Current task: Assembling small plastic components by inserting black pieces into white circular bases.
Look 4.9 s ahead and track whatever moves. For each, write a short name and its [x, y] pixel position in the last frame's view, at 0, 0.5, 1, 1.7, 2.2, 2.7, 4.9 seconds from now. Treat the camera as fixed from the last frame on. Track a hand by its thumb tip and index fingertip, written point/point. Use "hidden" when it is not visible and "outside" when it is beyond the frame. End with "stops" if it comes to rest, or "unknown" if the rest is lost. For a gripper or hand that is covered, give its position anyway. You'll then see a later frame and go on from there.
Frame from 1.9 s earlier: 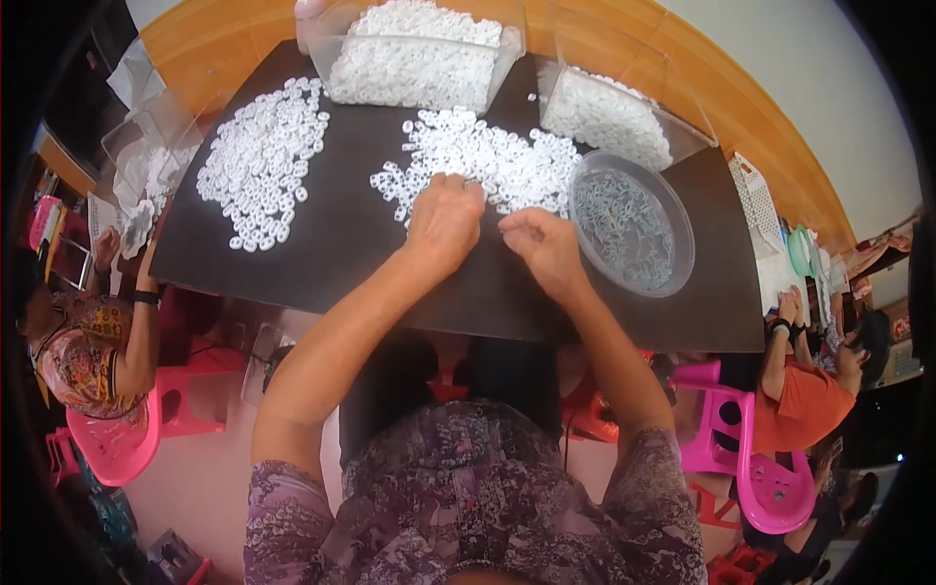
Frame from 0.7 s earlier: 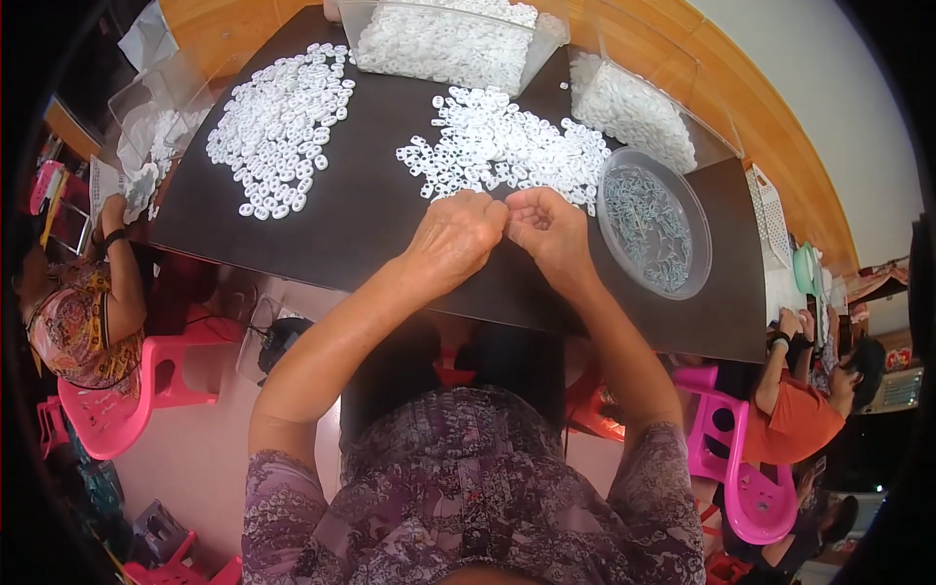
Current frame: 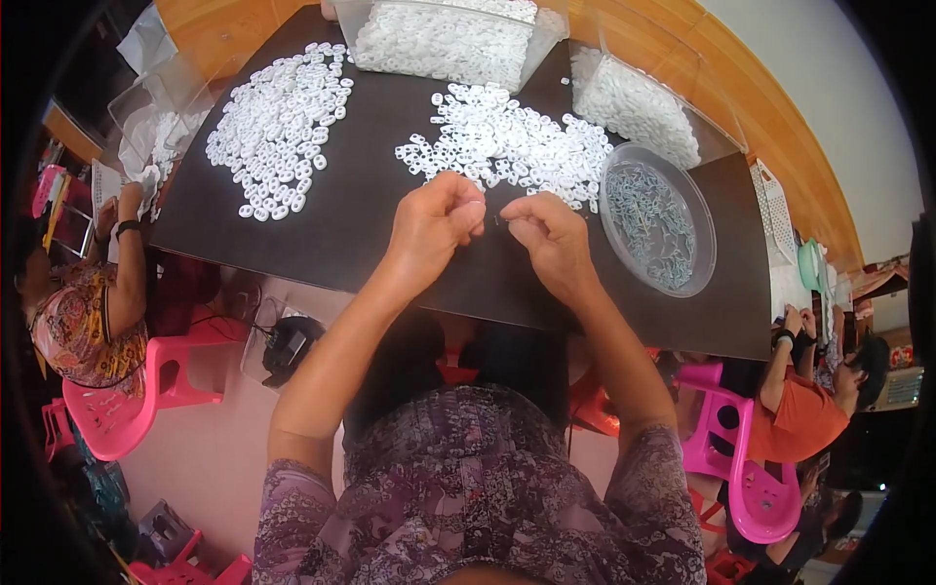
white plastic base: [475, 209] [467, 242] [466, 246] [463, 250] [454, 251] [451, 253] [459, 244]
small metal pin: [502, 219] [478, 240] [478, 246] [473, 250] [466, 252] [462, 252] [472, 244]
left hand: [485, 208]/[478, 207] [464, 240]/[471, 238] [464, 247]/[470, 247] [457, 253]/[462, 249] [451, 256]/[453, 250] [449, 255]/[449, 249] [457, 245]/[461, 239]
right hand: [518, 224]/[511, 213] [486, 244]/[483, 234] [486, 248]/[482, 243] [480, 248]/[472, 245] [470, 253]/[464, 249] [466, 251]/[461, 250] [551, 192]/[551, 186]

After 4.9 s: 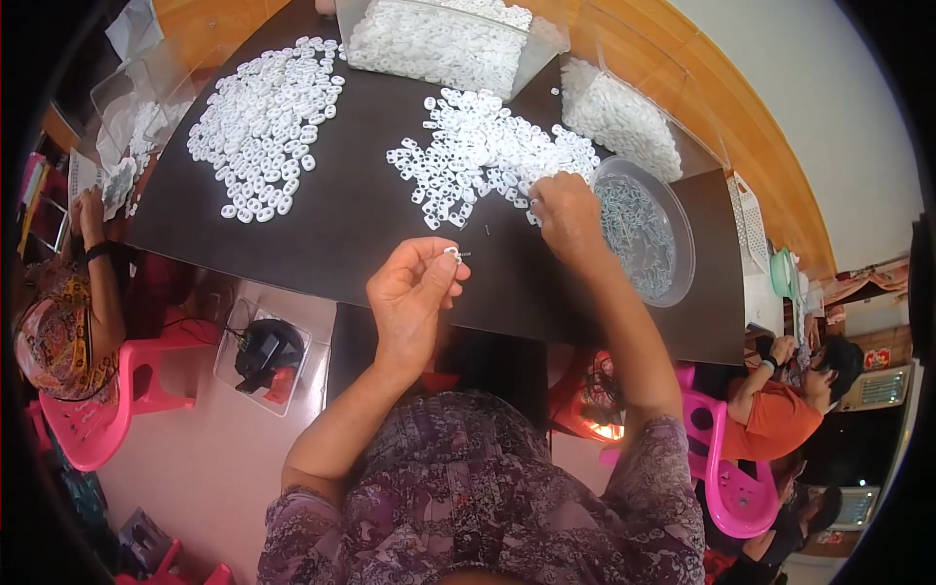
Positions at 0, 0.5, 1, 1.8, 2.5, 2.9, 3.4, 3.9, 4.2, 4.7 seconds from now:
white plastic base: [452, 254] [452, 256] [454, 255] [442, 257] [448, 276] stops
small metal pin: [465, 254] [464, 255] [466, 255] [454, 252] [457, 273] [455, 276] [449, 276] hidden hidden hidden
white oval plastic cap with holes: hidden hidden hidden [472, 251] [469, 265] [469, 270] [460, 272] [453, 273] stops
left hand: [450, 256]/[454, 249] [451, 255]/[455, 251] [453, 256]/[456, 249] [443, 259]/[449, 245] [446, 274]/[454, 264] [444, 277]/[448, 268] [438, 282]/[443, 272] [438, 282]/[441, 270] [441, 281]/[443, 260] [443, 279]/[447, 254]
right hand: [537, 203]/[537, 196] [551, 193]/[548, 183] [542, 204]/[540, 196] [481, 248]/[474, 238] [475, 265]/[467, 249] [475, 268]/[463, 256] [469, 270]/[455, 257] stops

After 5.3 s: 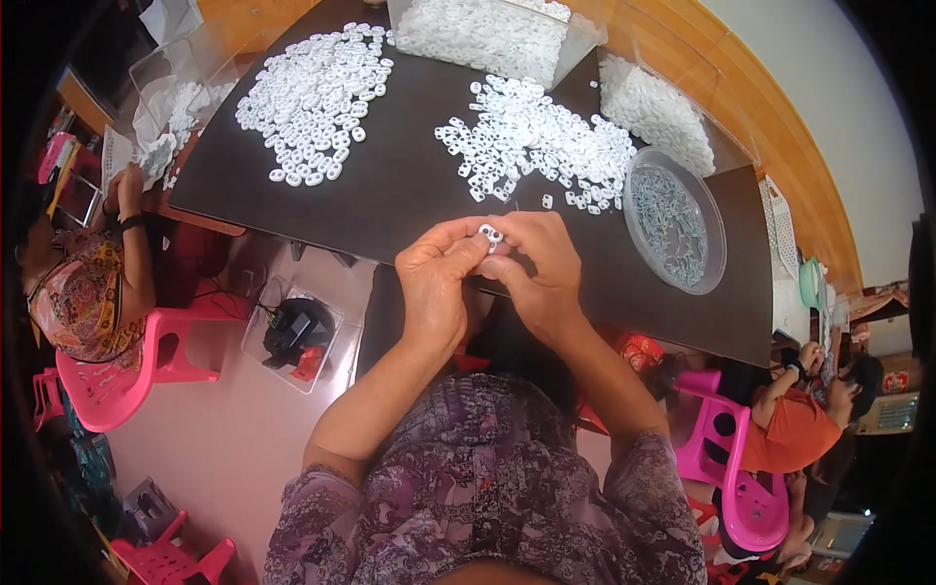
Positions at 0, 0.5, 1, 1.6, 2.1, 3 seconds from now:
white oval plastic cap with holes: [491, 234] [493, 240] [489, 249] [478, 249] [479, 252] [487, 258]
left hand: [481, 233]/[488, 220] [483, 242]/[488, 226] [477, 249]/[484, 229] [460, 243]/[472, 231] [457, 251]/[471, 234] [470, 245]/[479, 242]
right hand: [500, 255]/[497, 223] [500, 255]/[502, 228] [490, 266]/[498, 235] [476, 260]/[488, 232] [469, 268]/[490, 239] [477, 262]/[494, 243]

